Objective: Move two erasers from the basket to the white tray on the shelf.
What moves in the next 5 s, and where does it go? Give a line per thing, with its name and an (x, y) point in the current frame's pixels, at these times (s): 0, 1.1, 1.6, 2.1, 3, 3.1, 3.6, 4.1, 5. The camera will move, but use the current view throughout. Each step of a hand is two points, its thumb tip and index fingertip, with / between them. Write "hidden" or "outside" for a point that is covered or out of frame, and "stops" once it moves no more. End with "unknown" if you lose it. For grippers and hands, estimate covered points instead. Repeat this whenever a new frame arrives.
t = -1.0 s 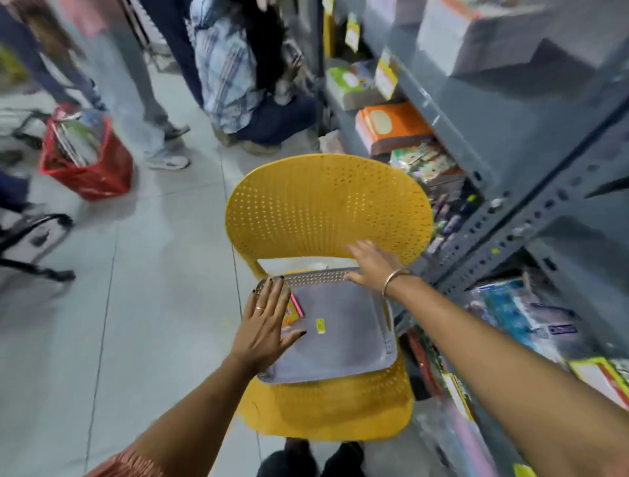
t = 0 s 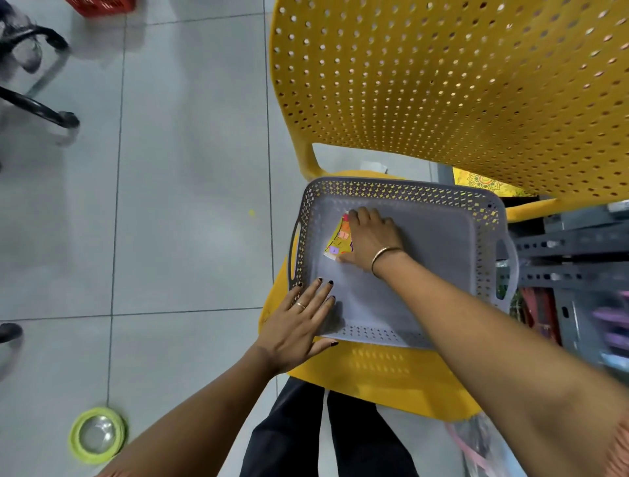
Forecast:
yellow and pink eraser pack: (340, 238) (500, 204) hidden hidden hidden hidden hidden hidden hidden
left hand: (336, 336)/(325, 298) (392, 308)/(373, 248) unknown
right hand: (340, 256)/(354, 208) (479, 243)/(513, 172) unknown

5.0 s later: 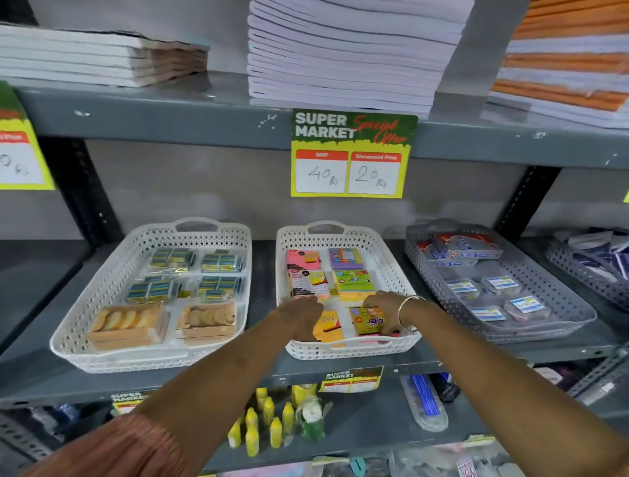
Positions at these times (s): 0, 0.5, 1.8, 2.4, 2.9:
left hand: (321, 338)/(321, 306) (179, 303)/(176, 262) (441, 291)/(430, 270) (469, 316)/(463, 304) (475, 319)/(467, 302)
right hand: (382, 336)/(365, 303) (220, 306)/(216, 274) (491, 284)/(484, 269) (534, 314)/(514, 295) (537, 317)/(515, 295)

